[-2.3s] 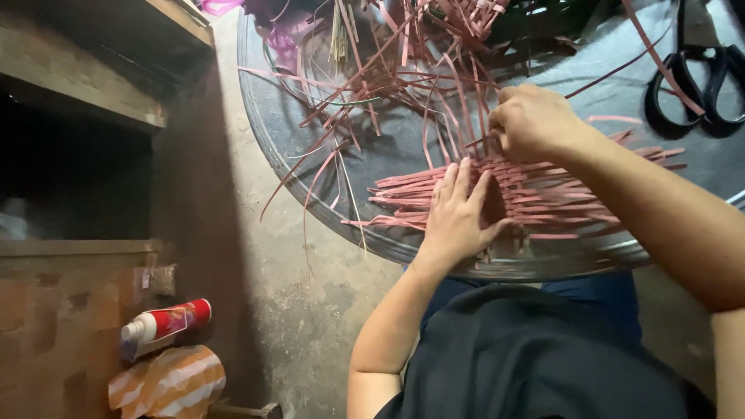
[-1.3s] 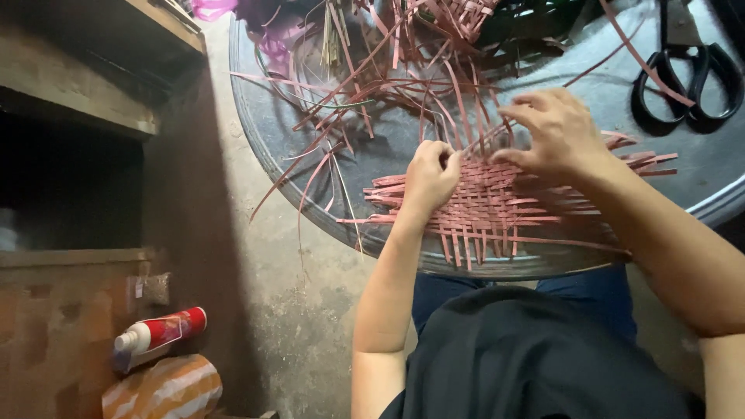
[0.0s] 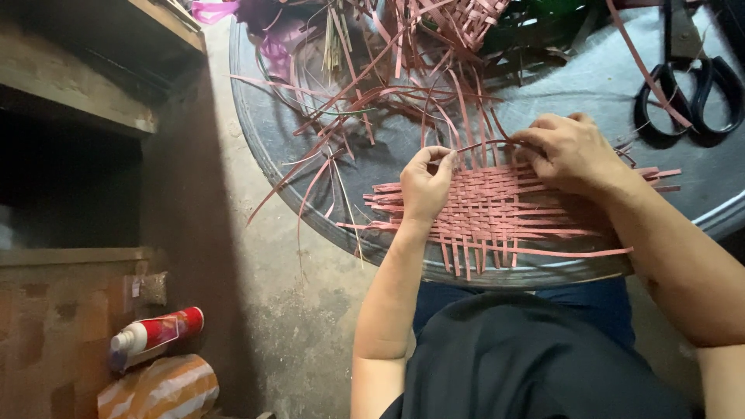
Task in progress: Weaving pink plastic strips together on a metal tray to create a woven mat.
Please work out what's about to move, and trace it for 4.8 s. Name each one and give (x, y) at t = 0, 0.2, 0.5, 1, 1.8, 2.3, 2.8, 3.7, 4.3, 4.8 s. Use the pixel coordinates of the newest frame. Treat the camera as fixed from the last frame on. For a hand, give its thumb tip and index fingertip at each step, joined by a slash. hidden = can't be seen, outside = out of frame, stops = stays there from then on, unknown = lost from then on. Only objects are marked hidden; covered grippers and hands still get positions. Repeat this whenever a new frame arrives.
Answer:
left hand: (454, 154)/(456, 157) (448, 155)/(451, 159) (446, 155)/(444, 145) (440, 159)/(442, 151) (437, 159)/(437, 147) (447, 133)/(460, 143) (449, 129)/(462, 140) (433, 145)/(436, 136) (444, 160)/(441, 162) (436, 153)/(439, 160)
right hand: (523, 153)/(510, 138) (526, 144)/(516, 137) (530, 147)/(515, 150) (549, 132)/(542, 119) (475, 153)/(469, 149) (475, 159)/(475, 160) (477, 157)/(480, 158) (474, 155)/(476, 152) (474, 159)/(472, 149) (464, 175)/(458, 163)

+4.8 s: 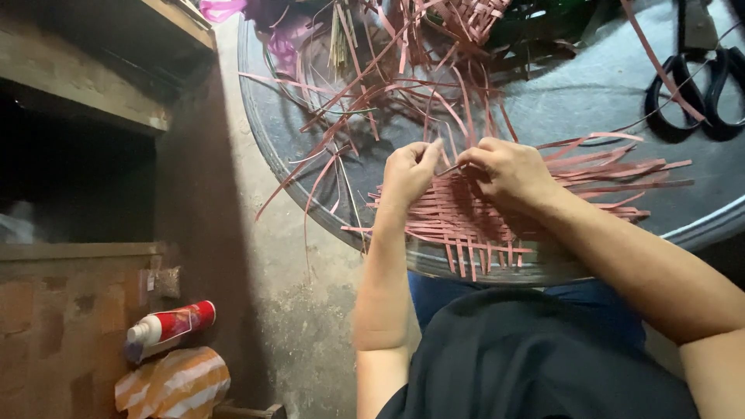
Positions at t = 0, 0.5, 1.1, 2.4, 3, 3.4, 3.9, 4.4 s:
long pink plastic strip: (570, 142) (569, 141) (563, 147) (560, 146) (515, 150) (510, 150) (509, 154) (508, 160)
left hand: (441, 150)/(444, 157) (445, 153)/(447, 148) (436, 167)/(442, 158) (434, 155)/(440, 145) (379, 172)/(391, 170) (366, 172)/(373, 169) (460, 189)/(457, 166) (463, 193)/(459, 162)
right hand: (469, 172)/(463, 160) (474, 166)/(465, 160) (466, 157)/(466, 155) (462, 185)/(467, 146) (453, 192)/(466, 146) (453, 192)/(465, 148) (461, 191)/(465, 157) (480, 210)/(493, 154)

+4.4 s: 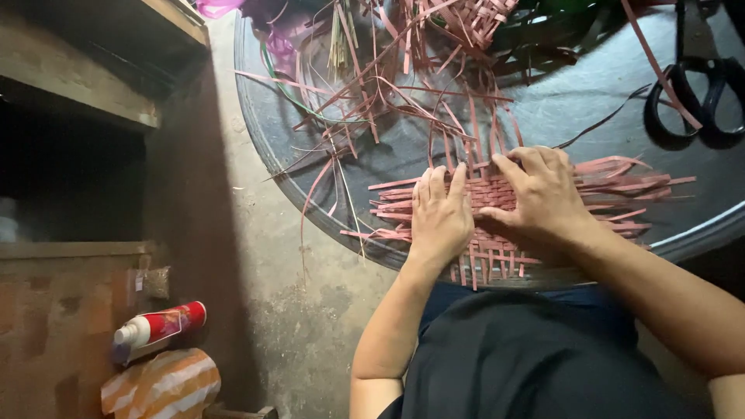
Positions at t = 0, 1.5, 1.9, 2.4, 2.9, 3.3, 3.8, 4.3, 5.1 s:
pink woven mat: (488, 214) (490, 212) (490, 213) (492, 212) (491, 212) (492, 214) (498, 210) stops
left hand: (466, 198)/(462, 166) (466, 185)/(464, 181) (464, 185)/(464, 181) (469, 184)/(464, 180) (468, 183)/(464, 186) (463, 183)/(463, 186) (501, 223)/(490, 184) (512, 233)/(495, 185) (512, 227)/(511, 201)
right hand: (482, 214)/(496, 158) (486, 211)/(500, 172) (487, 212)/(502, 171) (483, 212)/(500, 173) (485, 214)/(499, 176) (492, 252)/(508, 182) (499, 253)/(515, 171) (531, 245)/(564, 162) (521, 238)/(527, 202)

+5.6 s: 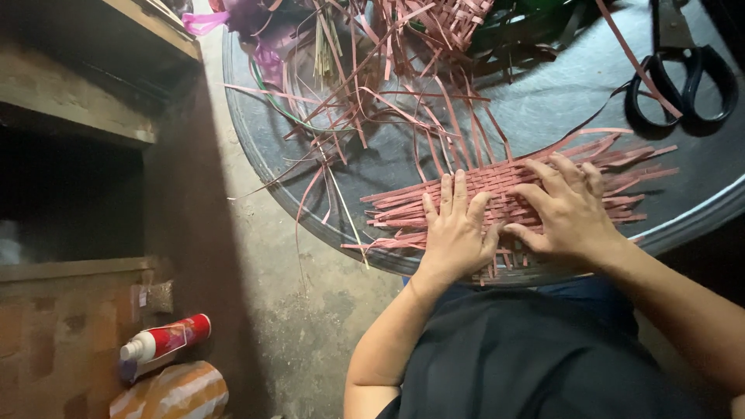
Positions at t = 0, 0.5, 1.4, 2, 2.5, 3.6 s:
left hand: (498, 226)/(487, 195) (501, 225)/(486, 197) (494, 232)/(487, 191) (478, 219)/(474, 209) (482, 216)/(476, 206) (481, 217)/(476, 203)
right hand: (509, 230)/(515, 191) (512, 226)/(516, 191) (516, 227)/(510, 199) (517, 240)/(504, 206) stops

